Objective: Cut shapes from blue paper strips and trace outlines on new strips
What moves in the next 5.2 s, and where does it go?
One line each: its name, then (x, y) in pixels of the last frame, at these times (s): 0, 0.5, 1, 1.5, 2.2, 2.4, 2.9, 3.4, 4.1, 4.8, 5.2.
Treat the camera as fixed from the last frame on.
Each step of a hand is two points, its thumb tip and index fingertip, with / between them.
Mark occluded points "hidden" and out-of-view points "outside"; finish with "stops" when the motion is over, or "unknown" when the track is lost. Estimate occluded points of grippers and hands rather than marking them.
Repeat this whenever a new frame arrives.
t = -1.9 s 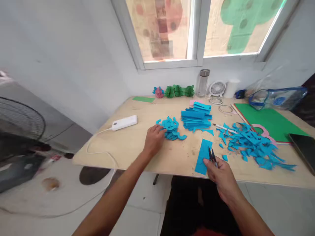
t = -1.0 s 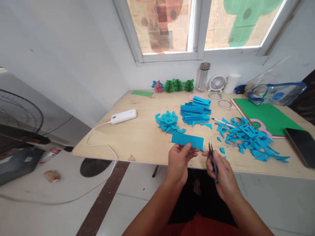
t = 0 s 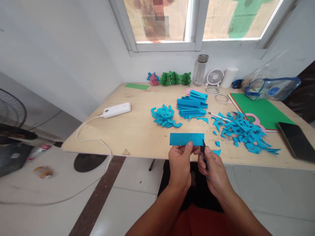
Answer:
left hand: (196, 140)/(193, 142) (196, 141)/(194, 143) (196, 141)/(194, 143) (195, 141)/(194, 143) (196, 141)/(193, 142) (195, 141)/(193, 143) (197, 141)/(196, 146) (199, 143)/(199, 148) (201, 146)/(199, 152) stops

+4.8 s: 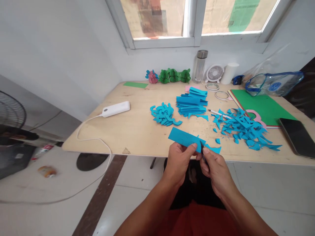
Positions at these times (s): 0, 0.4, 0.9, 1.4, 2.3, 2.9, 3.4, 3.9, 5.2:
blue paper strip with traced outline: (186, 139) (186, 138) (186, 138) (186, 137) (188, 138) (188, 138) (189, 138) (190, 139) (192, 142)
left hand: (200, 143)/(198, 146) (199, 144)/(198, 147) (199, 146)/(197, 151) (199, 147)/(196, 150) (199, 148)/(198, 152) stops

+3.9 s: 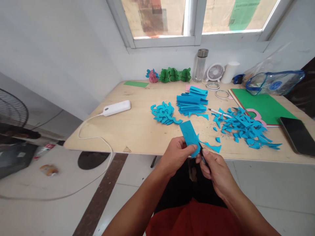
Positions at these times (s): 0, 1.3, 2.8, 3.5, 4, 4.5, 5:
blue paper strip with traced outline: (190, 137) (192, 140) (195, 140) stops

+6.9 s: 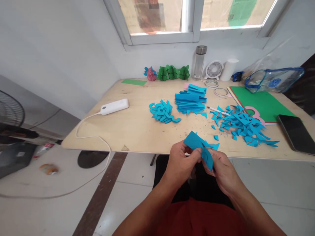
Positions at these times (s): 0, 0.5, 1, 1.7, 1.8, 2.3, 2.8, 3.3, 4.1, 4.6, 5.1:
blue paper strip with traced outline: (201, 147) (203, 147) (204, 148) (204, 149) (203, 149) (202, 152) (200, 155) (199, 155) (200, 161) (198, 160) (197, 161)
left hand: (202, 149)/(201, 157) (204, 149)/(201, 157) (205, 150)/(201, 158) (206, 152)/(201, 160) (205, 152)/(201, 160) (204, 153)/(201, 162) (202, 150)/(202, 154) (203, 149)/(204, 151) (205, 154)/(207, 155) (203, 152)/(201, 157) (202, 151)/(197, 158)
right hand: (205, 149)/(203, 166) (205, 150)/(210, 168) (206, 149)/(210, 168) (206, 151)/(211, 170) (206, 151)/(210, 170) (203, 153)/(200, 168) (203, 152)/(206, 170) (203, 151)/(205, 168) (205, 154)/(206, 171) (204, 154)/(208, 172) (203, 153)/(208, 175)

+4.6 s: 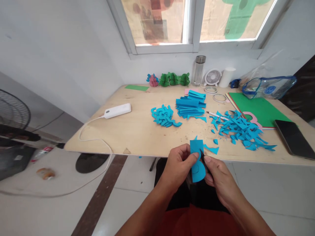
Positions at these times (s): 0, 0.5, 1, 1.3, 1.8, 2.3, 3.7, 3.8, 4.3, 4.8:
left hand: (202, 153)/(200, 158) (202, 153)/(197, 160) (202, 154)/(198, 161) (202, 152)/(198, 160) (198, 149)/(194, 156) stops

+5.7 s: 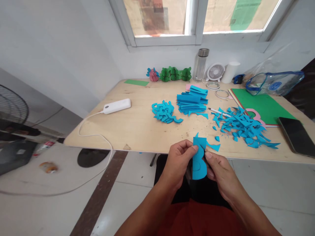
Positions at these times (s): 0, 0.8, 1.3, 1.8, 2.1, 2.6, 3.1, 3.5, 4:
blue paper strip with traced outline: (199, 159) (203, 163) (206, 166) (206, 169) (206, 168) (203, 166) stops
small black scissors: (206, 157) (209, 158) (212, 162) (212, 163) (212, 162) (210, 161) stops
left hand: (201, 146)/(195, 154) (205, 151)/(197, 159) (206, 153)/(195, 162) (207, 153)/(195, 163) (207, 154)/(195, 162) (206, 153)/(197, 161) (204, 149)/(197, 155) stops
right hand: (204, 152)/(210, 169) (207, 150)/(210, 167) (208, 151)/(203, 166) (208, 151)/(206, 167) (208, 151)/(205, 164) (207, 150)/(207, 166) stops

